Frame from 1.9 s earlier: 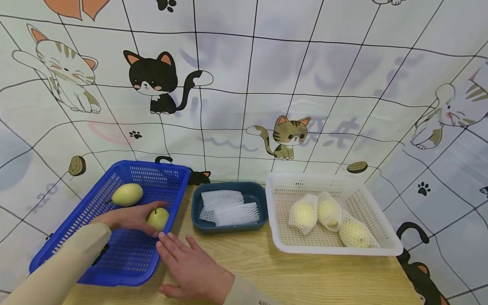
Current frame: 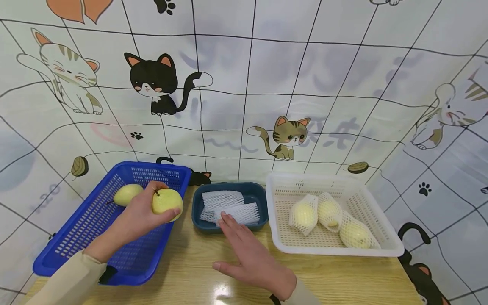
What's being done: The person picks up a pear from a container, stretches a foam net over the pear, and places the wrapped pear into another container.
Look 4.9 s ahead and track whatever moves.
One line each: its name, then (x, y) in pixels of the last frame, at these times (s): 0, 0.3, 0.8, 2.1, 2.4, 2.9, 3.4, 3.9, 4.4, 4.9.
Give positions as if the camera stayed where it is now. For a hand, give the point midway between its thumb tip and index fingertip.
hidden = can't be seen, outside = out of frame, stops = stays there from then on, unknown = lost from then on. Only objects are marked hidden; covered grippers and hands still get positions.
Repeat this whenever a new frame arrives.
yellow-green pear: (167, 204) (186, 216) (213, 244) (228, 268) (231, 273) (231, 276) stops
left hand: (175, 199) (195, 210) (221, 236) (228, 256) (231, 261) (231, 264) (226, 252) (213, 233) stops
right hand: (219, 242) (233, 239) (242, 246) (237, 269) (235, 273) (236, 275) (241, 264) (231, 236) (224, 210) (228, 211)

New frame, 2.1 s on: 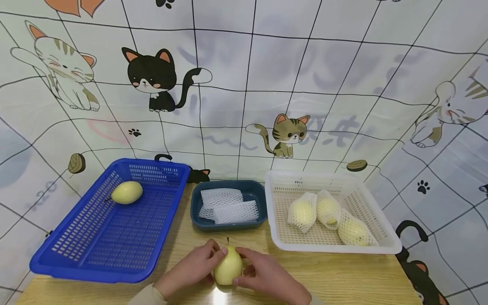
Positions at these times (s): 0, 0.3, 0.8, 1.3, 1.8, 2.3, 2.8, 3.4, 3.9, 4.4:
yellow-green pear: (227, 266) (230, 271) (230, 274) stops
left hand: (227, 254) (231, 259) (230, 262) (225, 250) (212, 231) (209, 231) (209, 231) (210, 230) (212, 227) (220, 221)
right hand: (236, 266) (235, 270) (236, 273) (240, 262) (231, 234) (223, 208) (228, 209) (236, 202) (242, 202) (244, 212)

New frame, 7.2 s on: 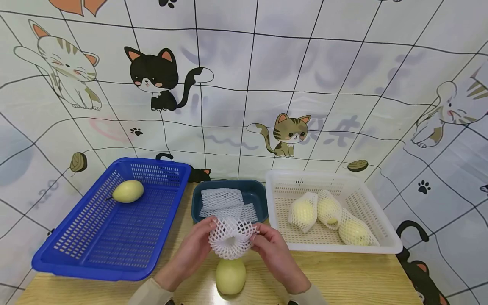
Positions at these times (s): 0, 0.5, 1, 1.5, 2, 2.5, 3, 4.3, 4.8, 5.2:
left hand: (221, 228) (215, 235) (225, 239) (223, 238) (222, 244) (224, 246) (219, 255) (232, 268) (232, 268) (234, 262)
right hand: (249, 235) (247, 241) (249, 239) (247, 242) (243, 245) (244, 249) (245, 257) (237, 266) (236, 267) (239, 264)

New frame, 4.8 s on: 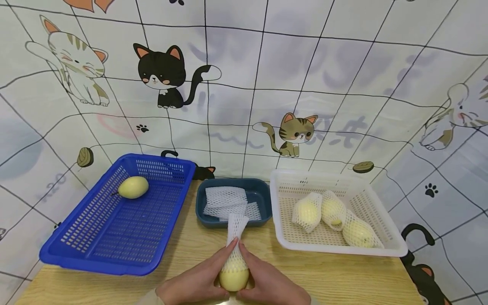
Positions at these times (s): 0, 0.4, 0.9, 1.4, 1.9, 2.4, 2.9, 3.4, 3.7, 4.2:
yellow-green pear: (234, 272) (236, 266) (239, 261) (241, 254) (244, 249) (243, 253) (239, 260) (235, 262) stops
white foam net sleeve: (236, 245) (238, 243) (241, 241) (243, 237) (245, 235) (243, 239) (237, 246) stops
left hand: (236, 266) (237, 261) (239, 259) (239, 256) (238, 251) (239, 257) (239, 260) (238, 263) (237, 262) (242, 263)
right hand: (239, 265) (243, 262) (248, 260) (252, 257) (254, 255) (253, 258) (250, 265) (244, 262) stops

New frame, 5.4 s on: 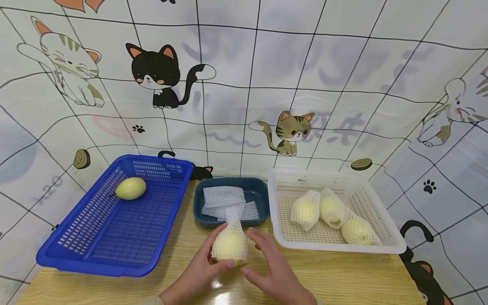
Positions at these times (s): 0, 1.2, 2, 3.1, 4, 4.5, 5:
yellow-green pear: (230, 245) (230, 236) (236, 236) (245, 240) (320, 212) (334, 212) (330, 222)
white foam net sleeve: (230, 238) (230, 231) (236, 234) (245, 239) (320, 210) (333, 209) (329, 220)
right hand: (247, 251) (247, 256) (252, 232) (252, 229) (322, 205) (336, 210) (333, 220)

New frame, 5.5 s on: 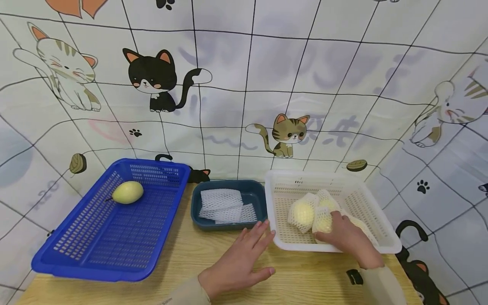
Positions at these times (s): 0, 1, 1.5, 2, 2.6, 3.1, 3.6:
yellow-green pear: (325, 225) (334, 229) stops
white foam net sleeve: (324, 222) (333, 226) stops
left hand: (276, 250) (290, 261) (290, 261) (265, 254) (185, 216) (145, 195) (138, 182)
right hand: (328, 224) (335, 223) (335, 217) (334, 215) (287, 223) (207, 252) (164, 251)

